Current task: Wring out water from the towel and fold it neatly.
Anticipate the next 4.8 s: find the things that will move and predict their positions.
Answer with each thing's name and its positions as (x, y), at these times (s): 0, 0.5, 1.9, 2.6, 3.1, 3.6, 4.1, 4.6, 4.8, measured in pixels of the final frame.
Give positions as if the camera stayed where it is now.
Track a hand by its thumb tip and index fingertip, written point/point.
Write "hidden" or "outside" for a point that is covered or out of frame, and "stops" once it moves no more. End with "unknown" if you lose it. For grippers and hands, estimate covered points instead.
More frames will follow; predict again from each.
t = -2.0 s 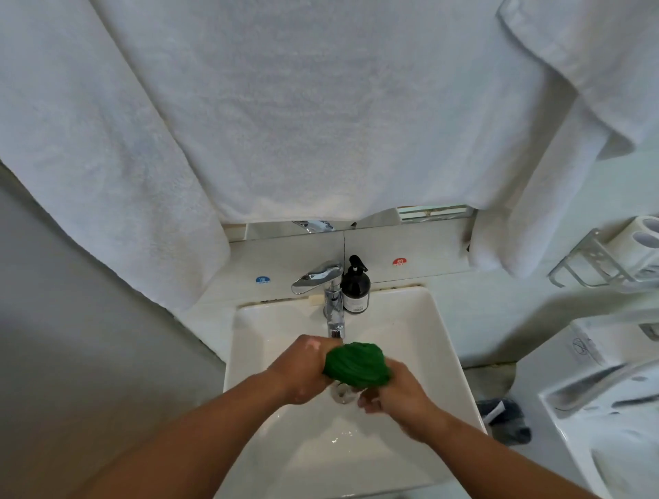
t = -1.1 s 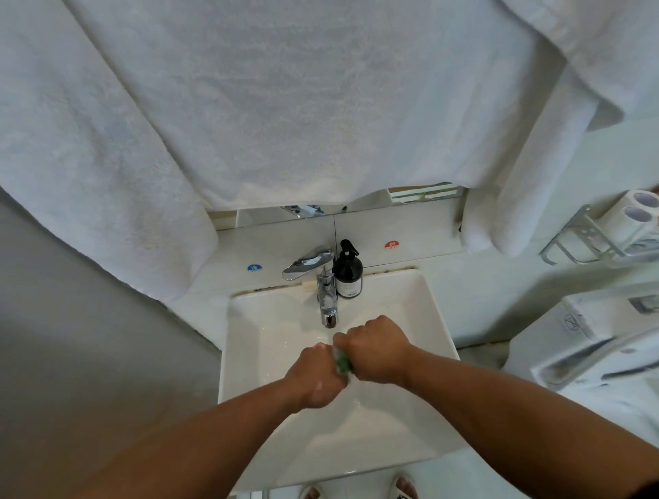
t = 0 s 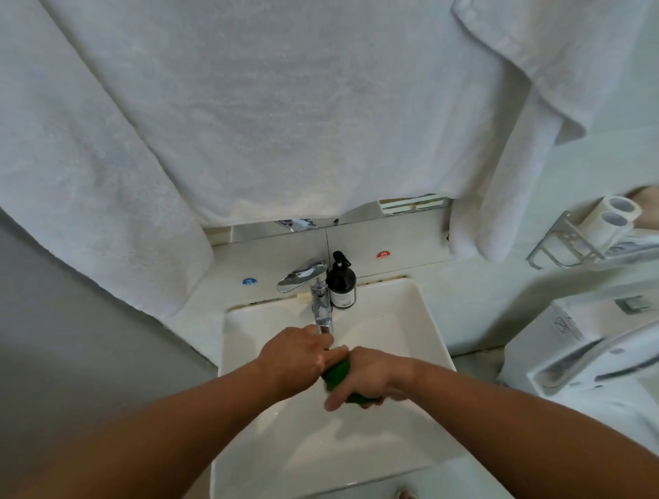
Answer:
green towel: (338, 376) (339, 362) (341, 312) (324, 302) (320, 328) (305, 335) (337, 342) (319, 349) (322, 331)
left hand: (330, 364)/(352, 342) (349, 391)/(340, 381) (329, 336)/(309, 309) (279, 286)/(267, 287) (297, 249)/(305, 219) (223, 282)/(267, 298) (242, 325)/(277, 323) (204, 296)/(243, 306) (220, 296)/(233, 308)
right hand: (329, 405)/(339, 389) (353, 349)/(347, 338) (369, 268)/(358, 280) (345, 243)/(341, 260) (342, 191)/(358, 216) (420, 123)/(417, 154) (433, 205)/(423, 220) (412, 290)/(405, 289) (413, 270)/(427, 267)

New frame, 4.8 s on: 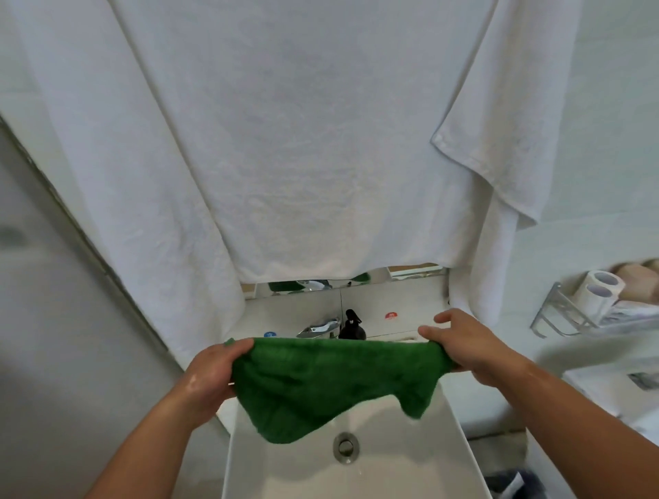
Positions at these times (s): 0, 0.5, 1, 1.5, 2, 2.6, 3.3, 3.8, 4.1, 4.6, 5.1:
green towel: (335, 376) (353, 378) (346, 376) (346, 429) (345, 394) (343, 351) (344, 376) (350, 382) (343, 381) (344, 375) (354, 411)
left hand: (253, 339)/(261, 351) (266, 352)/(260, 338) (251, 364)/(253, 376) (272, 422)/(287, 403) (259, 395)/(272, 365) (242, 341)/(262, 340) (232, 351)/(265, 356) (288, 319)/(332, 352) (332, 333)/(354, 352) (315, 346)/(341, 353) (299, 372)/(325, 389)
right hand: (413, 325)/(426, 324) (437, 358)/(417, 338) (432, 346)/(435, 349) (422, 374)/(411, 374) (441, 364)/(419, 346) (435, 322)/(422, 322) (437, 329)/(414, 339) (374, 308)/(358, 345) (357, 312)/(326, 354) (393, 334)/(391, 347) (372, 368)/(370, 388)

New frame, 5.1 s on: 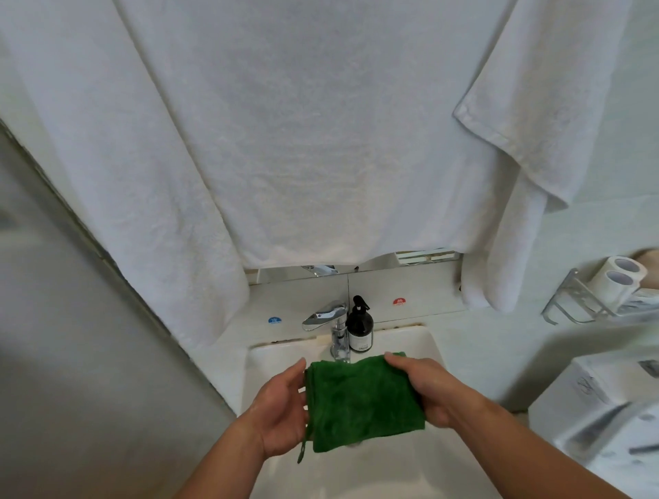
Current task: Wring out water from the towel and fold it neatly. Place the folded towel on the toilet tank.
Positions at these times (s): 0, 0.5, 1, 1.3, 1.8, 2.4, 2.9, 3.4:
green towel: (362, 401) (344, 398) (355, 384) (352, 398) (352, 395) (487, 398) (640, 369) (630, 361)
left hand: (306, 361)/(333, 378) (343, 370)/(349, 366) (343, 392)/(343, 375) (341, 412)/(339, 389) (336, 391)/(342, 387) (466, 405)/(470, 390) (618, 375)/(616, 368) (617, 372)/(615, 364)
right hand: (382, 358)/(379, 377) (352, 345)/(326, 373) (370, 377)/(360, 372) (358, 409)/(362, 383) (365, 397)/(364, 384) (505, 413)/(502, 394) outside/(656, 367) outside/(647, 356)

